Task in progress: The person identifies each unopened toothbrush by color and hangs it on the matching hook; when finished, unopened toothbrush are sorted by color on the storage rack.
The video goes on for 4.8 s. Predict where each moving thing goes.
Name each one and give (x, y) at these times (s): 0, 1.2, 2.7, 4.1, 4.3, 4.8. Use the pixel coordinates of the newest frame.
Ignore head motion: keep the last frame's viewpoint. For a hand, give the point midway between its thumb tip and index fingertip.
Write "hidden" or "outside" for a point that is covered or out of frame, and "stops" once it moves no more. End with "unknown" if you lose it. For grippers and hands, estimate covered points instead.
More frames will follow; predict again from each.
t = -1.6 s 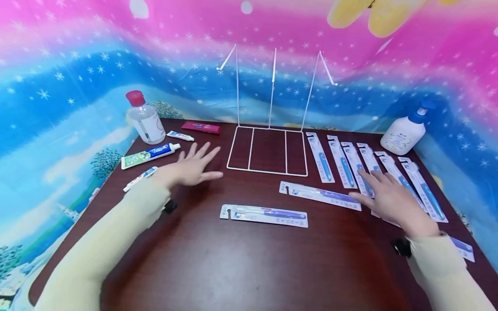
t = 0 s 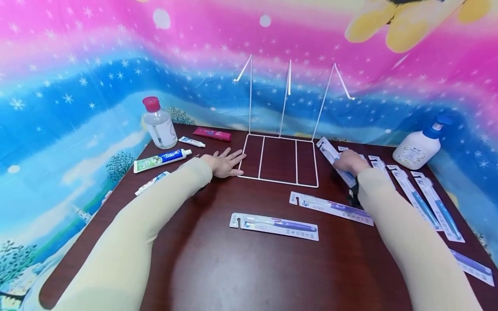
packaged blue toothbrush: (336, 162) (350, 134) (328, 102) stops
right hand: (333, 166) (340, 142) (320, 106) (345, 170) stops

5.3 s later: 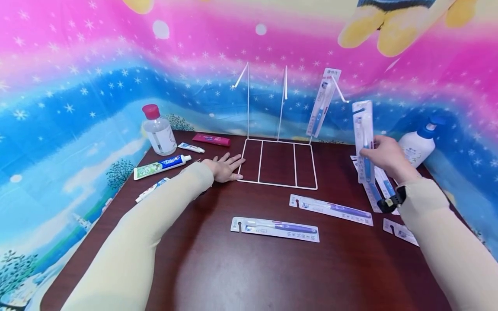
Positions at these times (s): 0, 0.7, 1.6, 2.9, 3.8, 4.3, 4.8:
packaged blue toothbrush: (364, 141) (349, 137) (333, 126) (326, 112) stops
packaged blue toothbrush: (371, 188) (371, 188) (371, 188) (371, 188) (371, 188) (371, 180) (372, 172)
right hand: (357, 146) (338, 143) (323, 128) (317, 119) (360, 176) unknown

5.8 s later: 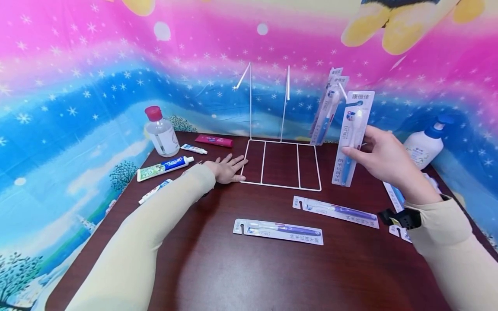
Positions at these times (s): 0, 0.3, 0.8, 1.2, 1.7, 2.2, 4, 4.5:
packaged blue toothbrush: (352, 138) (349, 138) (343, 132) (336, 123) (332, 119) stops
packaged blue toothbrush: (395, 196) (395, 196) (395, 196) (395, 196) (395, 196) (395, 196) (396, 170) (386, 141)
right hand: (341, 137) (338, 136) (334, 131) (326, 122) (322, 121) (330, 132) (387, 171) (377, 146)

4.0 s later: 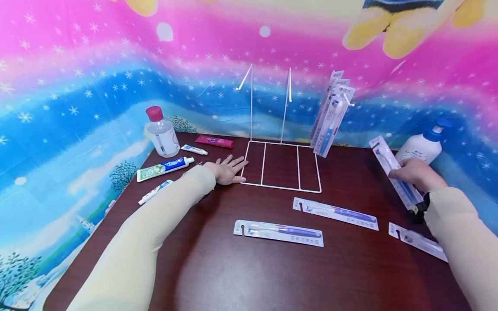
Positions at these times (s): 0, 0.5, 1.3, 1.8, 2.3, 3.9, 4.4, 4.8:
packaged blue toothbrush: (396, 172) (387, 143) (355, 141) (345, 137) (338, 129) stops
packaged blue toothbrush: hidden (418, 199) (418, 199) (418, 199) (418, 199) (418, 199) (412, 178) (408, 164)
right hand: (387, 173) (378, 148) (344, 145) (334, 140) (325, 132) unknown

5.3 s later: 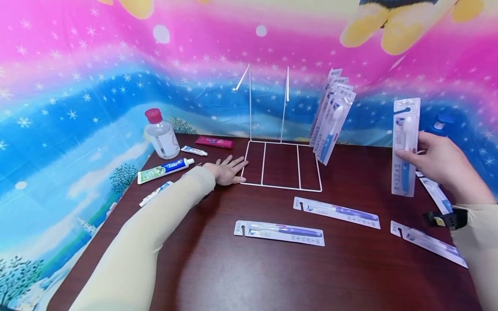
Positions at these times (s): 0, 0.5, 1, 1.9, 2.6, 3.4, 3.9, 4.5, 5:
packaged blue toothbrush: (405, 148) (361, 140) (349, 139) (336, 133) (337, 132) (332, 131) stops
packaged blue toothbrush: (440, 200) (440, 200) (440, 200) (440, 200) (440, 200) (440, 200) (442, 189) (445, 178) (396, 146)
right hand: (394, 143) (350, 138) (338, 136) (323, 134) (327, 140) (433, 187) unknown

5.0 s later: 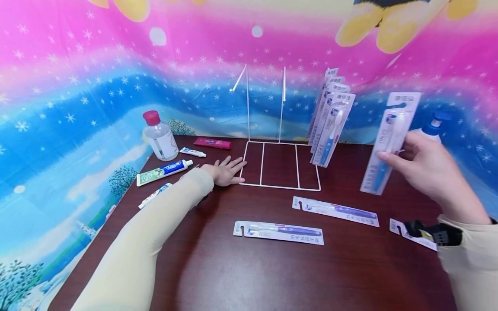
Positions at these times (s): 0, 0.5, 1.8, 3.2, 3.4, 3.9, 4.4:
packaged blue toothbrush: (391, 143) (349, 140) (336, 134) stops
packaged purple toothbrush: (335, 211) (335, 211) (335, 211) (334, 211) (334, 211) (320, 192) (291, 143)
right hand: (377, 145) (337, 136) (326, 141) (327, 208) (328, 211) (319, 197) (287, 153)

